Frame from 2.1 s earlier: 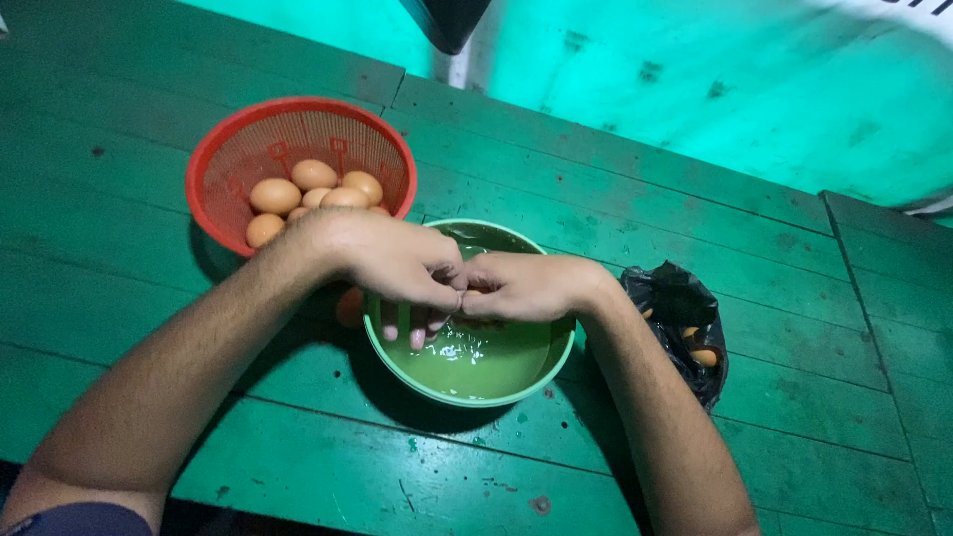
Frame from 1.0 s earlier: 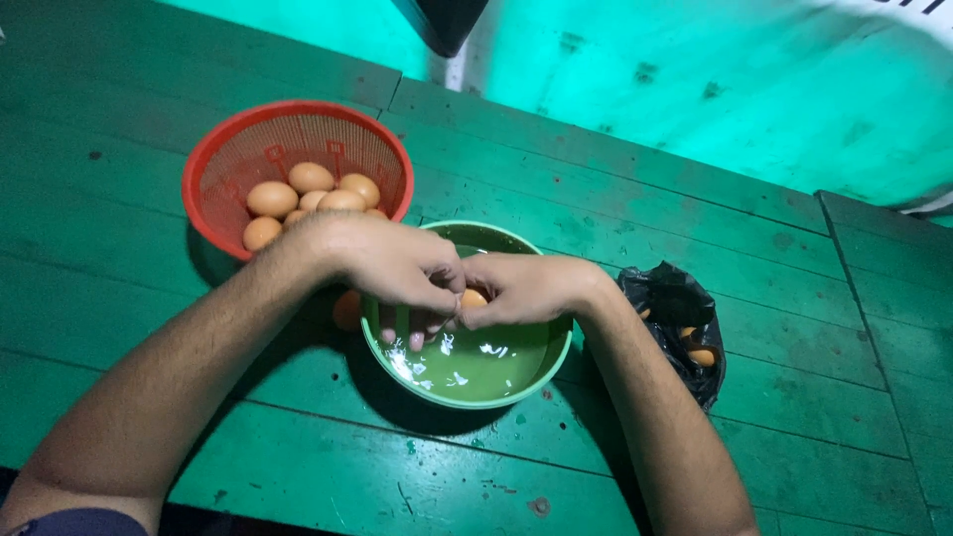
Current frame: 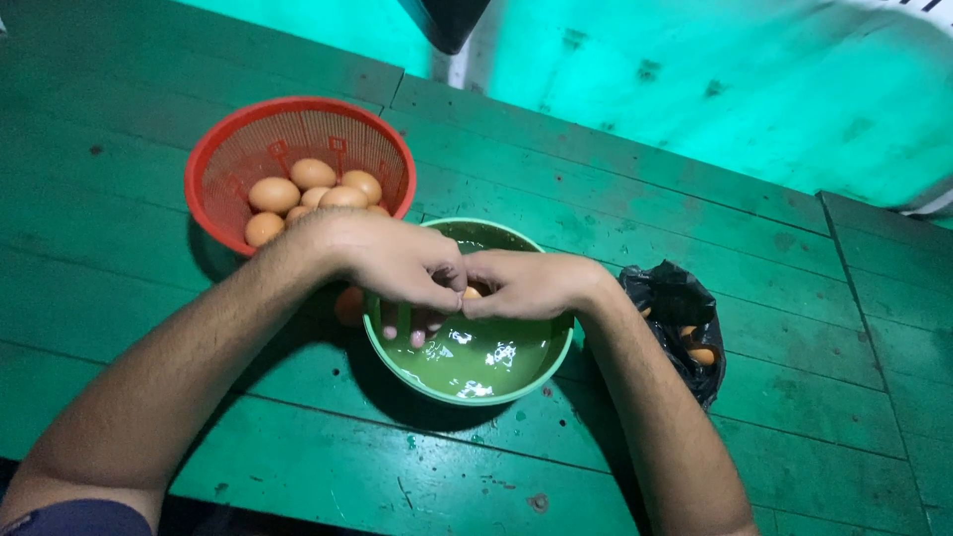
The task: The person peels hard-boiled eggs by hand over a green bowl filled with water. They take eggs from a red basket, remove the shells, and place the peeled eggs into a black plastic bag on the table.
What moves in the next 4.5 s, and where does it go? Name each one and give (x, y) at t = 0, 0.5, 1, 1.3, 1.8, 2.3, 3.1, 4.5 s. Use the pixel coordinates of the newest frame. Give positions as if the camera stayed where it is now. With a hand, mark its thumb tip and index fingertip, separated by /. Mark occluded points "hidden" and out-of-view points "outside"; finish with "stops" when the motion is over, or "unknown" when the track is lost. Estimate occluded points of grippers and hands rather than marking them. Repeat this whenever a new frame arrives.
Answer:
right hand: (438, 309)/(431, 311) (438, 308)/(435, 307) (442, 303)/(439, 307) (441, 299)/(445, 314) (439, 310)/(476, 331) (441, 327)/(457, 328) (454, 320)/(447, 326) (446, 300)/(466, 323)

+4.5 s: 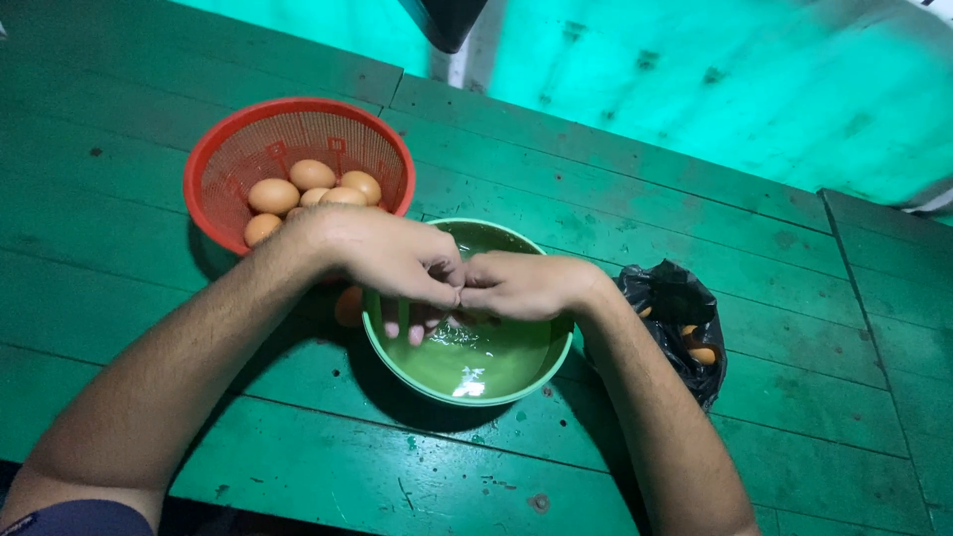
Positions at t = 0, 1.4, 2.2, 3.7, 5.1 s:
left hand: (454, 305)/(437, 330) (447, 346)/(444, 320) (440, 330)/(435, 296) (447, 328)/(436, 319) (454, 345)/(462, 333)
right hand: (445, 302)/(466, 325) (460, 299)/(471, 316) (466, 306)/(482, 333) (466, 306)/(471, 315) (461, 244)/(464, 291)

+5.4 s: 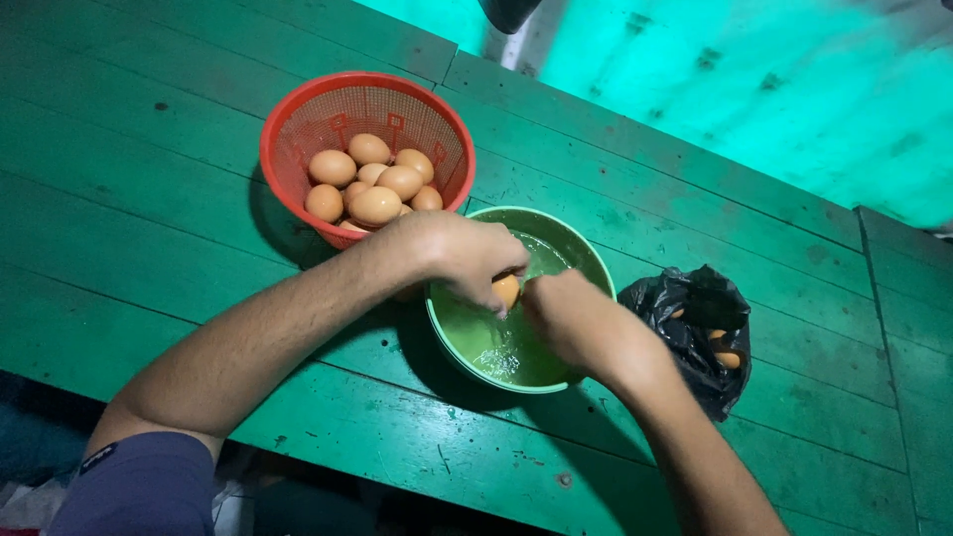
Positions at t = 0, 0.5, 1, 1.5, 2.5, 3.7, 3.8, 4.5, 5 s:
right hand: (540, 322)/(539, 329) (526, 250)/(529, 282) (520, 273)/(528, 307) (530, 318)/(530, 324) (525, 267)/(521, 304) (531, 318)/(533, 317) (518, 310)/(524, 327) (524, 315)/(530, 323) (522, 308)/(531, 349)

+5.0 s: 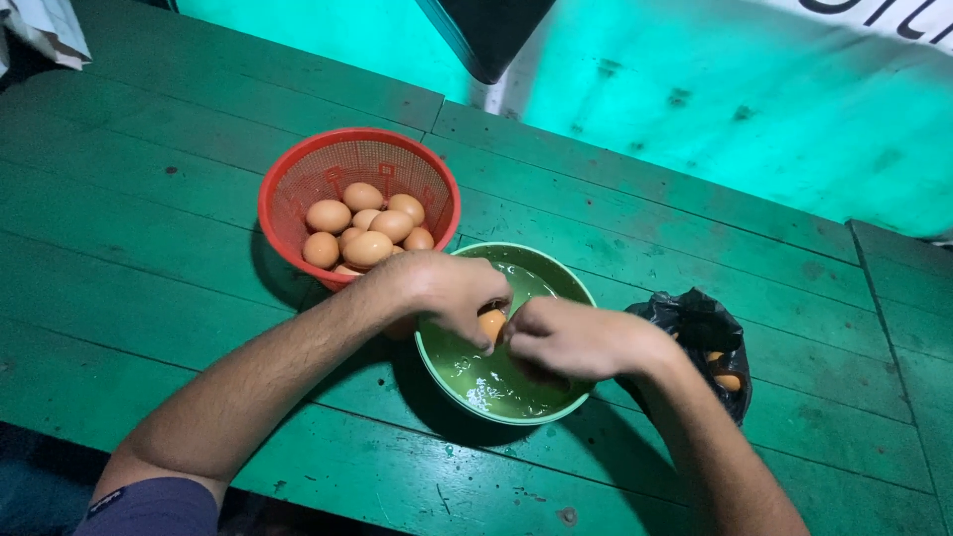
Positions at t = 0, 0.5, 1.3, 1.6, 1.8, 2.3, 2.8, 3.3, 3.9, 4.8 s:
brown egg: (491, 325) (495, 326) (495, 327) (496, 324) (501, 320) (516, 329) (533, 320) (499, 325) (507, 319) hidden
left hand: (488, 352)/(489, 324) (495, 355)/(495, 326) (486, 349)/(488, 327) (495, 351)/(499, 329) (507, 337)/(507, 325) (531, 334)/(486, 353) (565, 313)/(514, 328) (503, 351)/(498, 326) (514, 337)/(499, 340) (513, 321)/(496, 326)
right hand: (509, 337)/(521, 377) (535, 317)/(539, 335) (510, 284)/(510, 313) (520, 304)/(514, 302) (519, 340)/(508, 310) (518, 344)/(523, 311) (521, 341)/(524, 298) (526, 351)/(525, 332) (525, 331)/(542, 345) (522, 312)/(539, 332)

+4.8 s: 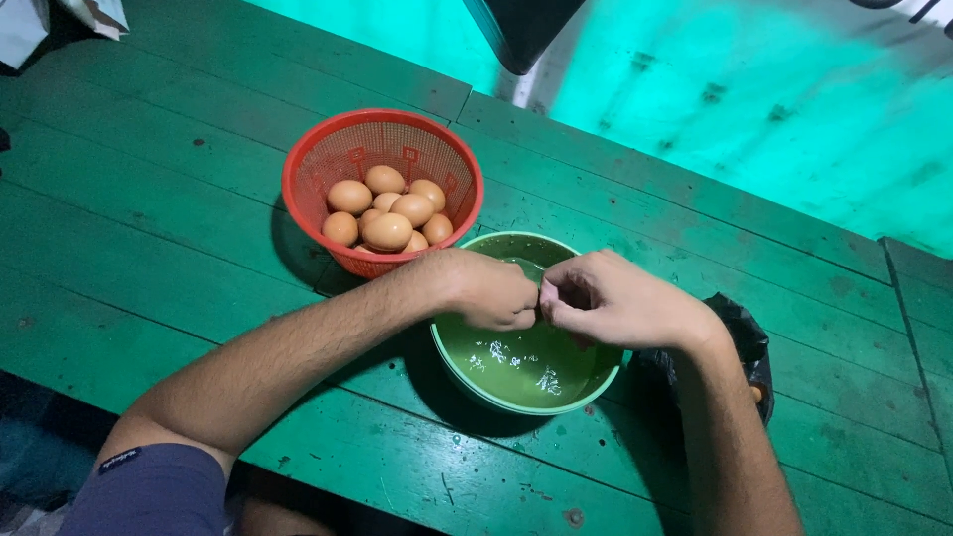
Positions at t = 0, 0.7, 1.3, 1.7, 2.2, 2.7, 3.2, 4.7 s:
left hand: (528, 314)/(510, 319) (531, 309)/(505, 315) (531, 328)/(496, 318) (538, 328)/(504, 325) (524, 325)/(503, 323) (546, 333)/(511, 324) (515, 335)/(512, 325) (523, 338)/(504, 331)

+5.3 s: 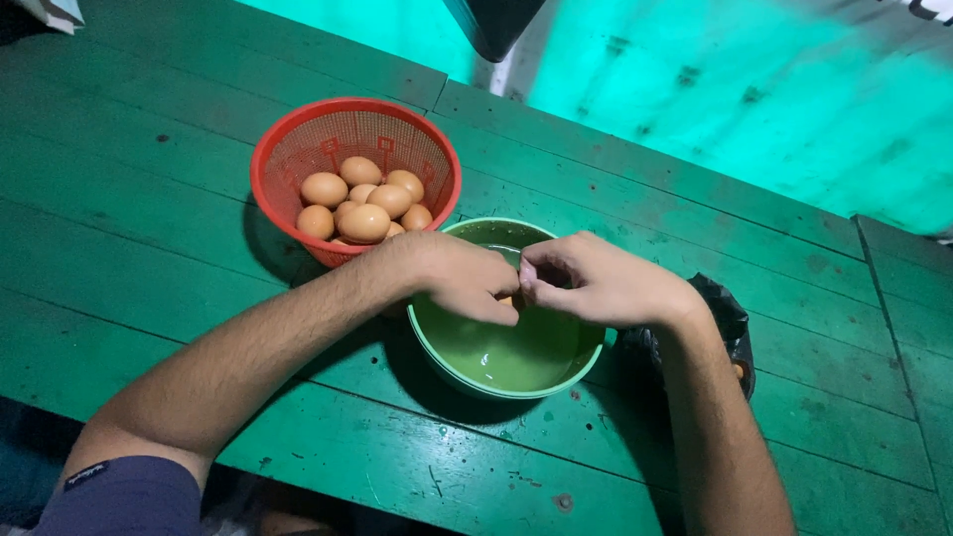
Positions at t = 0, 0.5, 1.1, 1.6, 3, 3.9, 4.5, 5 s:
brown egg: (505, 304) (504, 316) (509, 304) (512, 304) (506, 274) (498, 274) (497, 285) (497, 294)
left hand: (521, 313)/(503, 315) (515, 333)/(495, 333) (534, 295)/(492, 318) (545, 295)/(492, 318) (511, 285)/(495, 268) (488, 289)/(484, 271) (505, 300)/(494, 285) (507, 296)/(493, 299)
right hand: (525, 287)/(526, 298) (531, 293)/(536, 310) (523, 341)/(521, 278) (520, 314)/(518, 272) (510, 304)/(512, 260) (516, 296)/(510, 286) (526, 234)/(525, 259) (513, 250)/(515, 276)

